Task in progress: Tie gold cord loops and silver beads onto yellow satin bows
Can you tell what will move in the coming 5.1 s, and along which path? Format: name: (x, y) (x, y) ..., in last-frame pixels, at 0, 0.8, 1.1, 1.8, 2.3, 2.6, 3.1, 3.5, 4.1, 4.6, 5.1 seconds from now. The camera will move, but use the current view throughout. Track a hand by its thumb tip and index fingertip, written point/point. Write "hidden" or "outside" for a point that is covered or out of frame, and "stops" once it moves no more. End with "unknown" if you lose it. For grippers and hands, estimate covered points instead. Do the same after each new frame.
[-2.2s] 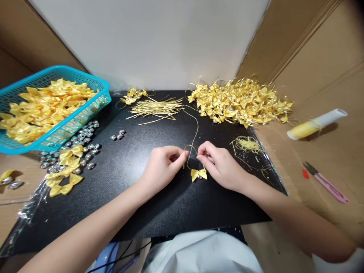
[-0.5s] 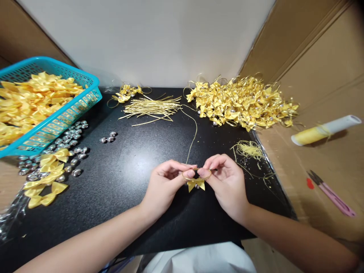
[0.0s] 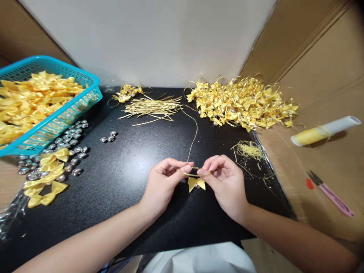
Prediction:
yellow satin bow with silver bead: (197, 184) (197, 184) (197, 184) (197, 184) (197, 184) (197, 184) (198, 184) (198, 182) (201, 182) (198, 178) (195, 175)
gold cord loop: (195, 173) (195, 175) (194, 175) (193, 176) (193, 174) (194, 172) (195, 179) (197, 181) (202, 185) (202, 184) (195, 177)
left hand: (192, 167)/(186, 169) (198, 175)/(189, 175) (195, 172)/(188, 173) (194, 173)/(189, 171) (192, 175)/(194, 175) (188, 180)/(188, 178) (192, 184)/(185, 179) (192, 185)/(182, 186) (193, 184)/(192, 185) (192, 182)/(193, 181) (193, 171)/(189, 171)
right hand: (196, 172)/(210, 175) (200, 168)/(211, 174) (198, 171)/(207, 175) (198, 175)/(198, 180) (201, 173)/(201, 183) (202, 170)/(203, 180) (210, 183)/(211, 193) (205, 180)/(206, 189) (204, 179)/(204, 188) (205, 176)/(202, 183) (202, 172)/(201, 182)

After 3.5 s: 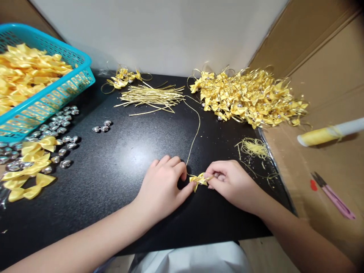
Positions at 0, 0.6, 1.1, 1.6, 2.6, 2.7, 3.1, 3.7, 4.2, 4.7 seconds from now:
yellow satin bow with silver bead: (199, 180) (202, 179) (200, 175) (198, 172) (197, 169) (197, 168) (196, 169) (195, 174) (194, 175) (181, 154)
gold cord loop: (198, 178) (204, 182) (205, 182) (198, 175) (199, 181) (199, 181) (198, 183) (199, 171) (197, 170) (183, 159)
yellow thread with needle: (199, 127) (199, 127) (199, 127) (199, 127) (197, 129) (197, 129) (197, 129) (196, 129) (194, 128) (198, 164)
left hand: (193, 182)/(182, 183) (194, 181)/(192, 182) (194, 179)/(195, 178) (196, 168)/(191, 168) (199, 175)/(193, 180) (199, 175)/(194, 179) (196, 176)/(193, 180) (190, 179)/(192, 184) (191, 179)/(192, 185) (185, 156)/(178, 161)
right hand: (207, 178)/(208, 187) (207, 177)/(206, 186) (208, 173)/(204, 181) (205, 170)/(204, 180) (204, 170)/(202, 180) (204, 170)/(202, 179) (204, 170)/(202, 177) (201, 172)/(198, 177) (203, 173)/(203, 180) (218, 189)/(220, 197)

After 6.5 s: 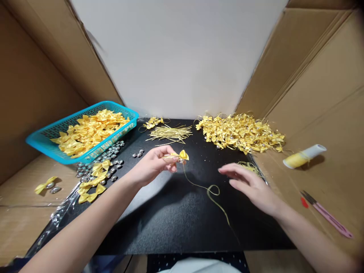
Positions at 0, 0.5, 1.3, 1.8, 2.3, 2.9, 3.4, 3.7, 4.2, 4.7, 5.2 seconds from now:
yellow satin bow with silver bead: (181, 156) (191, 168) (193, 181) (196, 189) (191, 180) (194, 200) (190, 211) (189, 216) (188, 180) stops
gold cord loop: (171, 159) (189, 177) (183, 180) (186, 187) (185, 179) (186, 204) (186, 216) (185, 219) (180, 179) (183, 180) (183, 184)
yellow thread with needle: (210, 190) (194, 188) (199, 200) (221, 214) (215, 208) (194, 183) (226, 164) (221, 166) (213, 170) stops
left hand: (181, 158)/(173, 160) (188, 173)/(185, 175) (192, 185)/(189, 187) (195, 190)/(192, 192) (192, 182)/(184, 184) (194, 200)/(185, 203) (194, 211)/(187, 214) (191, 215)/(185, 216) (187, 183)/(183, 185) (192, 181)/(184, 185) (192, 181)/(187, 181)
right hand: (224, 184)/(218, 178) (191, 171)/(187, 172) (195, 189)/(193, 191) (198, 189)/(192, 192) (197, 171)/(196, 175) (194, 166)/(191, 171) (289, 86)/(276, 123) unknown

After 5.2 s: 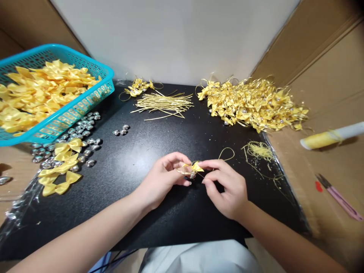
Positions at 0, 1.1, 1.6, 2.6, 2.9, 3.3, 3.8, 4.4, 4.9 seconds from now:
yellow satin bow with silver bead: (194, 168) (195, 170) (195, 171) (193, 180) (194, 178) (194, 176) (194, 175) (194, 173) (196, 171)
left hand: (197, 168)/(189, 167) (196, 173)/(191, 171) (195, 173)/(192, 172) (197, 184)/(205, 180) (196, 182)/(192, 183) (196, 181)/(187, 179) (196, 178)/(189, 174) (196, 174)/(187, 172) (200, 174)/(185, 171)

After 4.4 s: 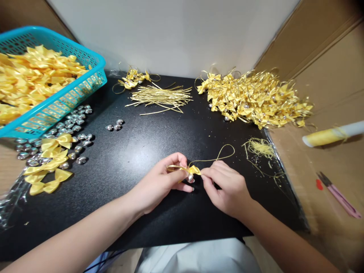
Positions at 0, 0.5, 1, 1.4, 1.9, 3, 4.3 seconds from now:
gold cord loop: (175, 168) (179, 175) (179, 171) (179, 169) (180, 175) (179, 169) (182, 167)
left hand: (194, 172)/(185, 170) (198, 172)/(183, 169) (197, 173)/(186, 170) (196, 172)/(186, 171) (199, 172)/(185, 170) (195, 174)/(181, 167) (197, 175)/(200, 168)
right hand: (207, 175)/(199, 182) (203, 173)/(201, 182) (206, 173)/(203, 181) (208, 174)/(203, 183) (207, 175)/(201, 183) (207, 171)/(203, 176) (206, 175)/(207, 188)

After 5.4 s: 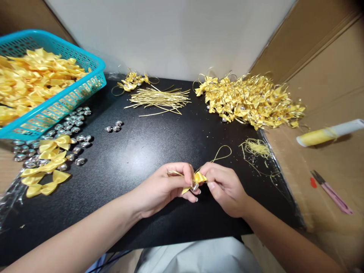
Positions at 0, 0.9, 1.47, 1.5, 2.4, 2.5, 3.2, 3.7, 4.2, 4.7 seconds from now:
yellow satin bow with silver bead: (197, 180) (195, 182) (196, 183) (196, 183) (193, 177) (193, 178) (192, 175) stops
gold cord loop: (176, 174) (176, 173) (177, 174) (177, 174) (179, 171) (178, 168) (179, 165) (181, 168) stops
left hand: (201, 183)/(190, 186) (199, 185)/(191, 189) (199, 185)/(192, 189) (199, 184)/(193, 188) (196, 177)/(183, 170) (195, 177)/(184, 170) (197, 173)/(181, 168) stops
right hand: (209, 181)/(206, 194) (208, 184)/(207, 196) (208, 184)/(210, 196) (208, 185)/(210, 197) (204, 179)/(211, 190) (205, 180)/(214, 190) (204, 178)/(209, 189) (207, 176)/(212, 189) (207, 176)/(211, 189) (205, 177)/(208, 188)

